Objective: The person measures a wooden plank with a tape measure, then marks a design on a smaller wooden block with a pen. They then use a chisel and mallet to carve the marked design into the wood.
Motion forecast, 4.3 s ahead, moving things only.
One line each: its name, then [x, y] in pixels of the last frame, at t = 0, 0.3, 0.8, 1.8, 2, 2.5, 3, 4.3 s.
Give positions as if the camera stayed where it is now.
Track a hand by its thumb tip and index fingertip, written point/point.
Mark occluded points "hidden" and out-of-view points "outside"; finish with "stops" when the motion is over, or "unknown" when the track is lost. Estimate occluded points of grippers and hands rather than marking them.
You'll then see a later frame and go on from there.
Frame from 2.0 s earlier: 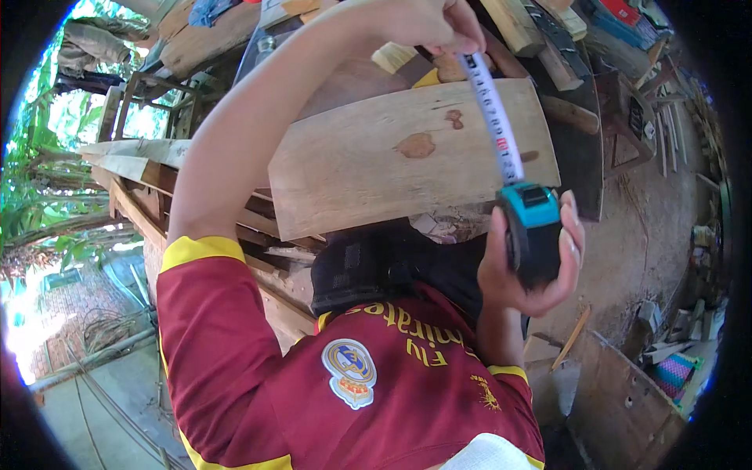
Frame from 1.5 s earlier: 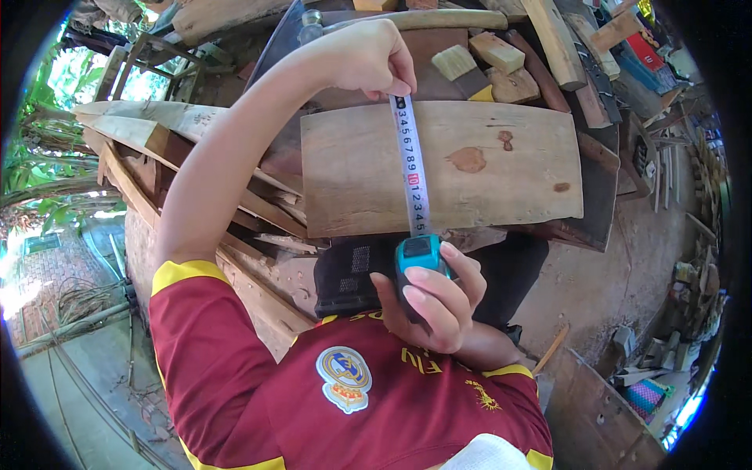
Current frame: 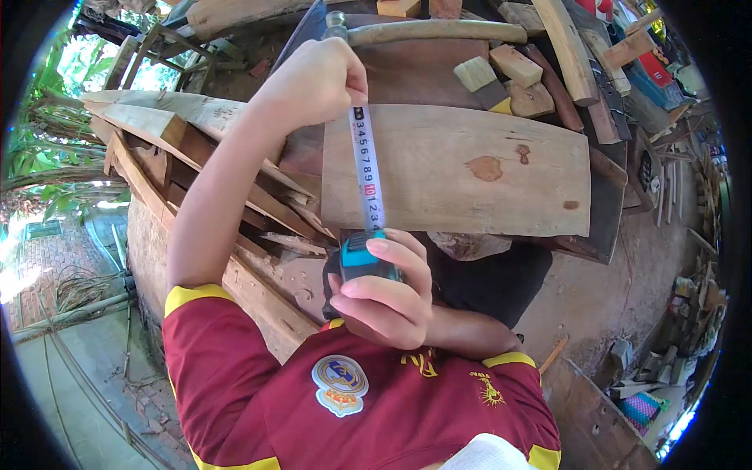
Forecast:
teal and black tape measure: [368, 258] [349, 228] [344, 179] [342, 244] [343, 250] [363, 232] [472, 198] [625, 47]
wide wooden plank with knots: [461, 169] [461, 169] [461, 169] [461, 169] [461, 169] [462, 174] [467, 179] [461, 185]
left hand: [353, 94]/[356, 89] [345, 97]/[347, 91] [342, 98]/[346, 94] [354, 98]/[358, 95] [357, 99]/[360, 97] [332, 86]/[332, 65] [328, 87]/[330, 67] [337, 99]/[312, 57]
right hand: [336, 282]/[339, 296] [316, 255]/[322, 261] [314, 223]/[315, 206] [313, 280]/[309, 273] [318, 269]/[310, 278] [344, 250]/[355, 252] [440, 198]/[473, 183] [609, 29]/[615, 32]

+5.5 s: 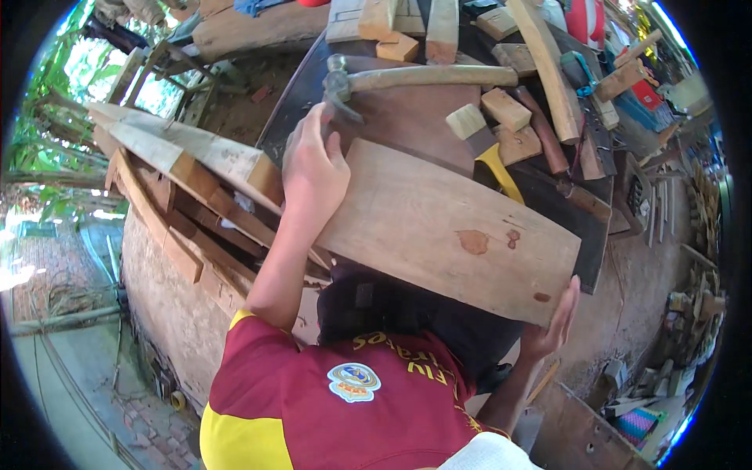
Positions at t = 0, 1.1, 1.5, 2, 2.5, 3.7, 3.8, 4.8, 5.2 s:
wide wooden plank with knots: [447, 231] [419, 235] [413, 227] [414, 221] [415, 218] [416, 205] [416, 205] [438, 195] [438, 195]
yellow-handled paintbrush: [481, 141] [481, 141] [481, 141] [481, 141] [481, 141] [476, 116] [475, 116] [555, 221] [551, 217]
long yellowish wooden block: [378, 18] [378, 18] [378, 18] [378, 18] [378, 18] [378, 18] [378, 18] [388, 3] outside
left hand: [331, 137]/[321, 107] [430, 305]/[435, 330] [403, 269]/[423, 311] [423, 272]/[435, 311] [430, 273]/[438, 305] [423, 256]/[442, 284] [420, 254]/[440, 283] [388, 25]/[360, 21] outside
right hand: [534, 304]/[569, 286] [547, 237]/[548, 225] [551, 220]/[561, 207] [508, 182]/[514, 174] [496, 174]/[505, 176] [476, 141]/[494, 127] [475, 139]/[493, 123] [567, 247]/[579, 239] [568, 243]/[578, 235]

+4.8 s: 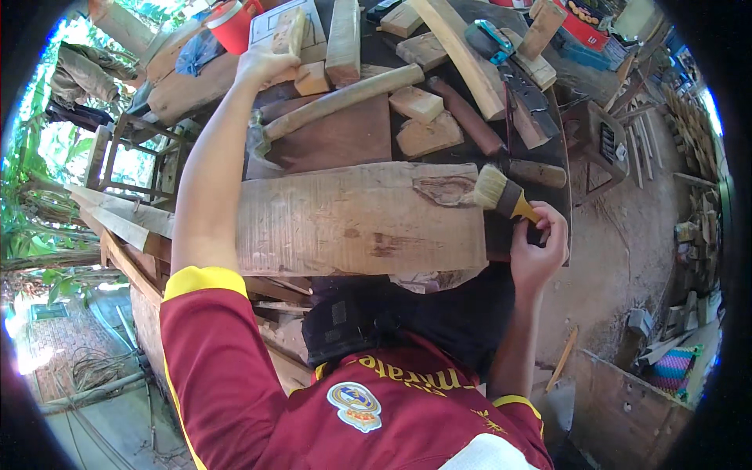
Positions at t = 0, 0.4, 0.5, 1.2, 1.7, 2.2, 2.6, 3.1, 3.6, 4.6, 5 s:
long yellowish wooden block: [290, 39] [211, 37] [193, 51] [347, 273] [370, 262] [345, 231] [345, 230] [346, 233] [338, 242] [320, 234] [322, 231]
left hand: [295, 60]/[273, 64] [163, 51]/[192, 51] [137, 73]/[170, 68] [242, 244]/[298, 247] [261, 265]/[336, 268] [252, 273]/[266, 231] [279, 260]/[251, 218] [300, 261]/[266, 210] [300, 273]/[264, 222] [327, 279]/[320, 242] [344, 284]/[339, 245]
right hand: [525, 222]/[534, 211] [526, 217]/[533, 207] [526, 217]/[533, 207] [462, 270]/[500, 202] [433, 265]/[467, 183] [405, 259]/[448, 187] [406, 256]/[447, 185] [408, 252]/[447, 181] [409, 257]/[448, 183] [406, 254]/[439, 186] [403, 252]/[435, 185]

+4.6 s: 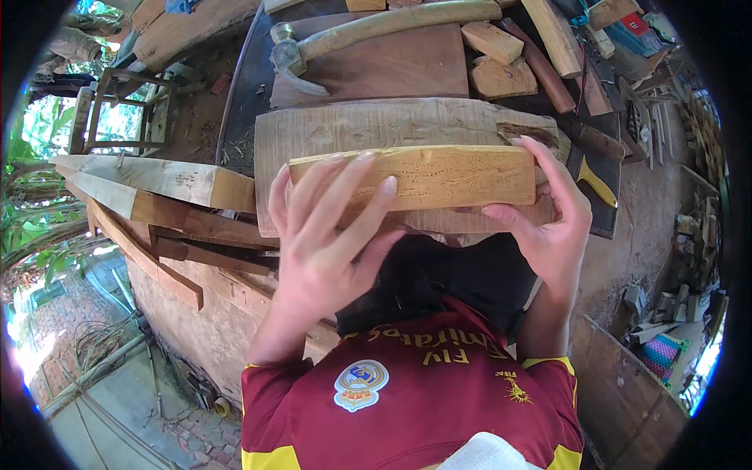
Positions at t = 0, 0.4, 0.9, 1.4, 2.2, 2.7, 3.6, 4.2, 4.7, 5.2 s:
wide wooden plank with knots: [408, 135] [408, 135] [408, 135] [412, 144] [412, 137] [419, 138] [407, 136] [407, 135] [408, 143] [439, 152]
long yellowish wooden block: [412, 180] [419, 176] [360, 187] [364, 173] [364, 173] [364, 173] [364, 173] [364, 173] [362, 175] [363, 180]
left hand: [386, 234]/[388, 187] [407, 239]/[413, 193] [447, 270]/[458, 253] [336, 224]/[363, 245] [285, 200]/[315, 209] [299, 226]/[333, 229] [316, 231]/[332, 230] [315, 262]/[263, 205] [362, 220]/[357, 166] [346, 216]/[362, 188]
right hand: [485, 208]/[527, 138] [483, 207]/[526, 136] [458, 208]/[492, 143] [491, 226]/[522, 176] [490, 213]/[523, 175] [512, 207]/[551, 172] [499, 215]/[545, 177] [499, 215]/[543, 177] [501, 223]/[543, 186] [497, 229]/[525, 176]

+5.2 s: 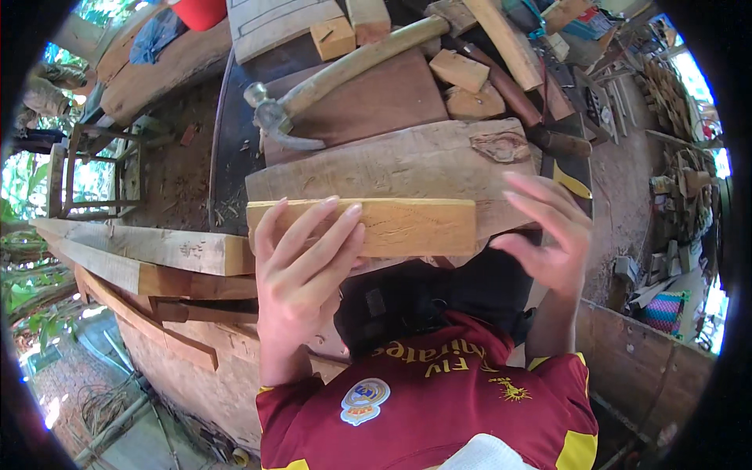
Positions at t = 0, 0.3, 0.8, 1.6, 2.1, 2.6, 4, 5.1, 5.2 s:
long yellowish wooden block: [362, 228] [356, 223] [353, 230] [348, 234] [344, 239] [345, 239] [350, 232] [355, 216] [353, 226]
light blue pen: hidden hidden hidden hidden hidden [506, 89] [536, 106] [565, 161] [593, 165]
left hand: [351, 263]/[363, 236] [348, 267]/[358, 235] [364, 268]/[342, 196] [359, 268]/[336, 206] [350, 265]/[329, 196] [359, 267]/[321, 192] [361, 256]/[338, 181] [406, 287]/[410, 219] [399, 314]/[358, 213]
right hand: [488, 247]/[507, 197] [438, 292]/[441, 236] [558, 154]/[561, 137] [476, 98]/[475, 75] [552, 148]/[552, 130] [544, 124]/[544, 118] [568, 126]/[566, 115] [561, 202]/[552, 192] [575, 206]/[566, 193]

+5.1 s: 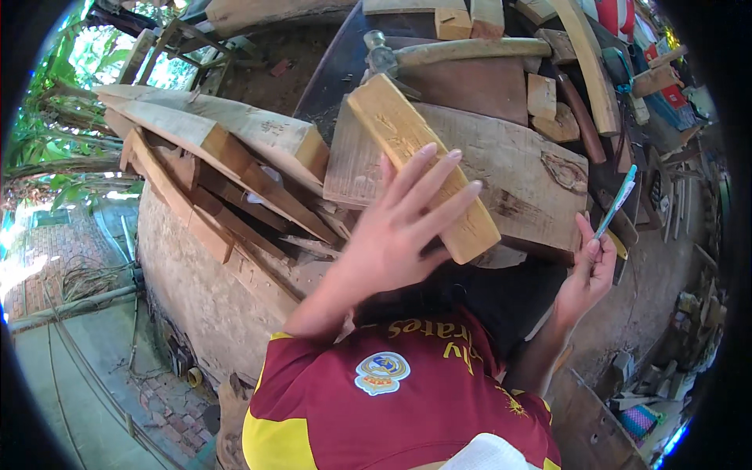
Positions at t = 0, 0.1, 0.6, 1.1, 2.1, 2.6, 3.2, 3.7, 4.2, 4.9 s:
light blue pen: [615, 206] [637, 217] [605, 266] [602, 242] [573, 204] [493, 223] [512, 221] [472, 78] [474, 104] [475, 107]
left hand: [439, 255]/[471, 186] [426, 271]/[432, 157] [443, 237]/[405, 120] [428, 237]/[412, 147] [421, 198]/[409, 141] [399, 154]/[341, 102] [390, 166]/[355, 114] stops
right hand: [599, 242]/[595, 232] [611, 250]/[607, 236] [593, 221]/[599, 215] [637, 274]/[585, 258] [629, 229]/[552, 184] [438, 268]/[479, 193] [476, 233]/[491, 190] [419, 97]/[423, 94] [419, 108]/[421, 108] [417, 114]/[418, 109]

